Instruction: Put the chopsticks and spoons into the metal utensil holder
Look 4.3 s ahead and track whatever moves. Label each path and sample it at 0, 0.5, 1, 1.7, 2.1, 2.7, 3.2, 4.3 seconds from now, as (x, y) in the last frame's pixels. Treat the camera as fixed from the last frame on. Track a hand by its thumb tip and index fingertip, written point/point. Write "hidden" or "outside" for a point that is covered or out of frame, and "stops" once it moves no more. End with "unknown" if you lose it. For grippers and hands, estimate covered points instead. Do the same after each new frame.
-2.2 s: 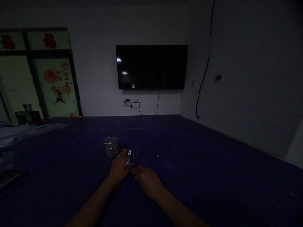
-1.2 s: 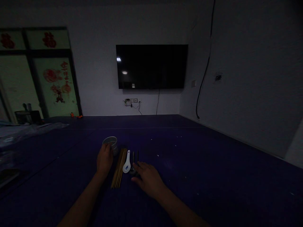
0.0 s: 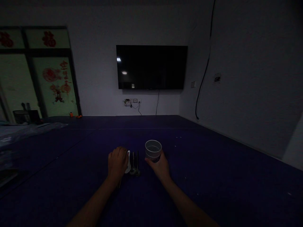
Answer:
left hand: (127, 153)/(126, 152) (124, 158)/(119, 162) (124, 159)/(120, 164) (121, 160)/(120, 164) (121, 159)/(120, 164) (120, 160)/(120, 163) (121, 160)/(121, 160) (119, 159)/(119, 160)
right hand: (148, 158)/(157, 148) (152, 157)/(160, 149) (151, 157)/(169, 146) (138, 171)/(136, 174) (140, 172)/(139, 176) stops

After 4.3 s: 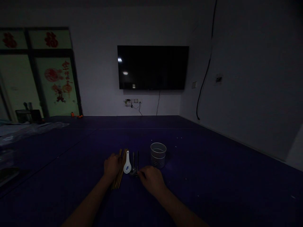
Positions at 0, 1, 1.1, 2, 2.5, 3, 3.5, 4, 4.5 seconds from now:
bunch of wooden chopsticks: (117, 163) (117, 161) (117, 161) (116, 161) (114, 157) (128, 149) (156, 158) (175, 145) (170, 145)
left hand: (119, 159)/(120, 160) (119, 161)/(115, 162) (119, 160)/(115, 162) (116, 160)/(114, 163) (113, 160)/(111, 161) (128, 152)/(125, 154) (145, 168)/(142, 164) (117, 155)/(115, 158) (119, 158)/(117, 161)
right hand: (139, 172)/(140, 177) (139, 172)/(140, 177) (139, 172)/(140, 176) (140, 172)/(139, 177) (139, 172)/(139, 175) (142, 159)/(139, 156) (156, 153)/(149, 159) (176, 141)/(171, 144) (167, 142)/(164, 146)

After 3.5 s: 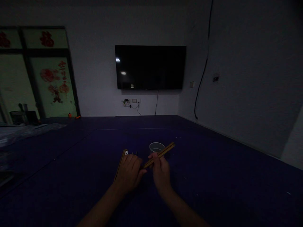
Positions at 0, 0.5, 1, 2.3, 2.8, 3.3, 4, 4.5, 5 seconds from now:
bunch of wooden chopsticks: (155, 158) (174, 144) (169, 144) stops
left hand: (144, 168)/(142, 164) (116, 156)/(114, 158) (118, 159)/(116, 162) (123, 160)/(119, 167) (121, 161)/(118, 165) (123, 161)/(117, 166) (122, 161)/(122, 162) (120, 161)/(120, 162) (122, 162)/(116, 165)
right hand: (155, 153)/(148, 159) (175, 141)/(170, 143) (166, 142)/(163, 145) (140, 174)/(140, 170) stops

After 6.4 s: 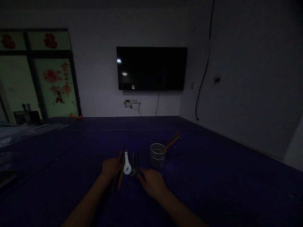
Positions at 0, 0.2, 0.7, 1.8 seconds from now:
bunch of wooden chopsticks: (117, 169) (117, 168) (117, 162) (145, 163)
left hand: (119, 164)/(116, 166) (119, 163)/(116, 164) (117, 164)/(116, 166) (139, 168)/(140, 168)
right hand: (139, 176)/(139, 173) (139, 175)/(139, 173) (139, 176)/(139, 173) (142, 162)/(136, 164)

